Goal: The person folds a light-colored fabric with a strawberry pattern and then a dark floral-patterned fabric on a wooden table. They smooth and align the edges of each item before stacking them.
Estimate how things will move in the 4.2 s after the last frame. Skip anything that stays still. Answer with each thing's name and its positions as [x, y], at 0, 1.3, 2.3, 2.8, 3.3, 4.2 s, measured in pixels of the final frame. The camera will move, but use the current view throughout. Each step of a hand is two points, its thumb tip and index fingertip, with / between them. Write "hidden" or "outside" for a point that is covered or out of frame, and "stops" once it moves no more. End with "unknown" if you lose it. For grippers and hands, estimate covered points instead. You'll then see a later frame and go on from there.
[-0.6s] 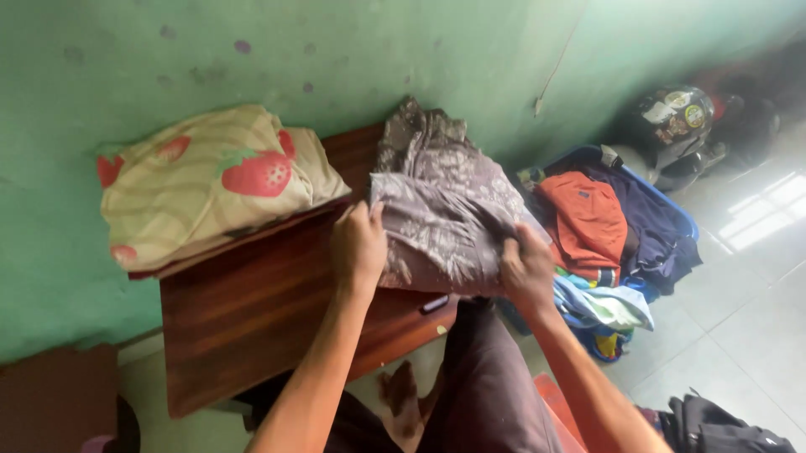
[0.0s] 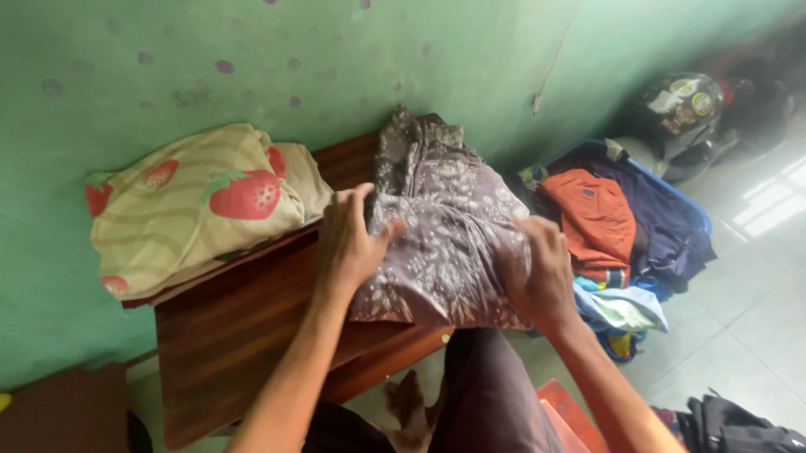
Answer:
dark floral-patterned fabric: [441, 239] [421, 215] [422, 238] [425, 231] [276, 135] [192, 200]
left hand: [404, 231]/[375, 204] [350, 160]/[335, 187] [359, 201]/[346, 185] [380, 213]/[354, 236] [199, 112]/[184, 116] [181, 188]/[162, 184]
right hand: [500, 260]/[507, 223] [483, 176]/[501, 150] [457, 214]/[464, 173] [457, 226]/[487, 220] [340, 130]/[350, 102] [196, 183]/[204, 156]

